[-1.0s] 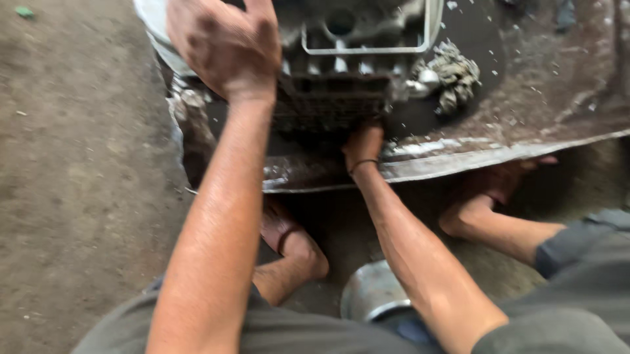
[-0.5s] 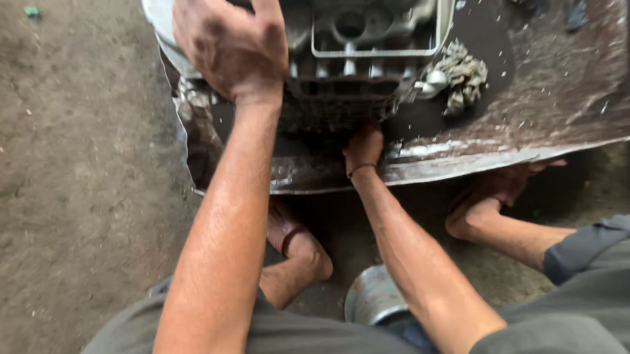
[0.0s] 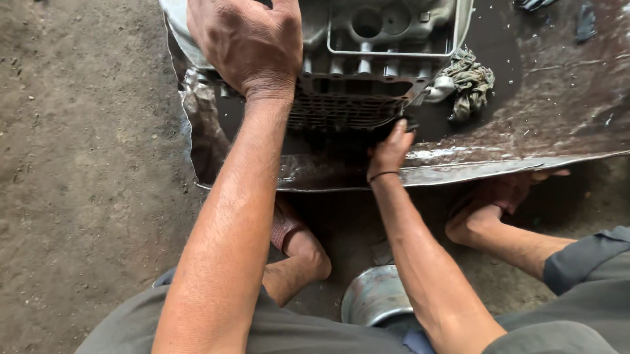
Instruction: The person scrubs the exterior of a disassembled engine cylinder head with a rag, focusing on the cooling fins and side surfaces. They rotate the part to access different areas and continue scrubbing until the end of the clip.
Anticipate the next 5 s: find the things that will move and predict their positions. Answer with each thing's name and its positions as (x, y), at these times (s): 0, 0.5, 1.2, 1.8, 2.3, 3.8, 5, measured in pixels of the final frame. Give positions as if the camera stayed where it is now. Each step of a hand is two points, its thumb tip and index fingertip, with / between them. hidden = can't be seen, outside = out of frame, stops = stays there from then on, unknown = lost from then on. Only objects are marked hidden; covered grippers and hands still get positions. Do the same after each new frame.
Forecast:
black scrubbing pad: (402, 127) (531, 31) outside outside outside (356, 18) hidden
left hand: outside outside outside (275, 0)/outside (274, 2)/outside (279, 29)/outside (287, 25)/outside
right hand: (400, 117)/(394, 116) (568, 40)/(562, 1) outside outside outside (366, 48)/(356, 32) (361, 51)/(368, 29)

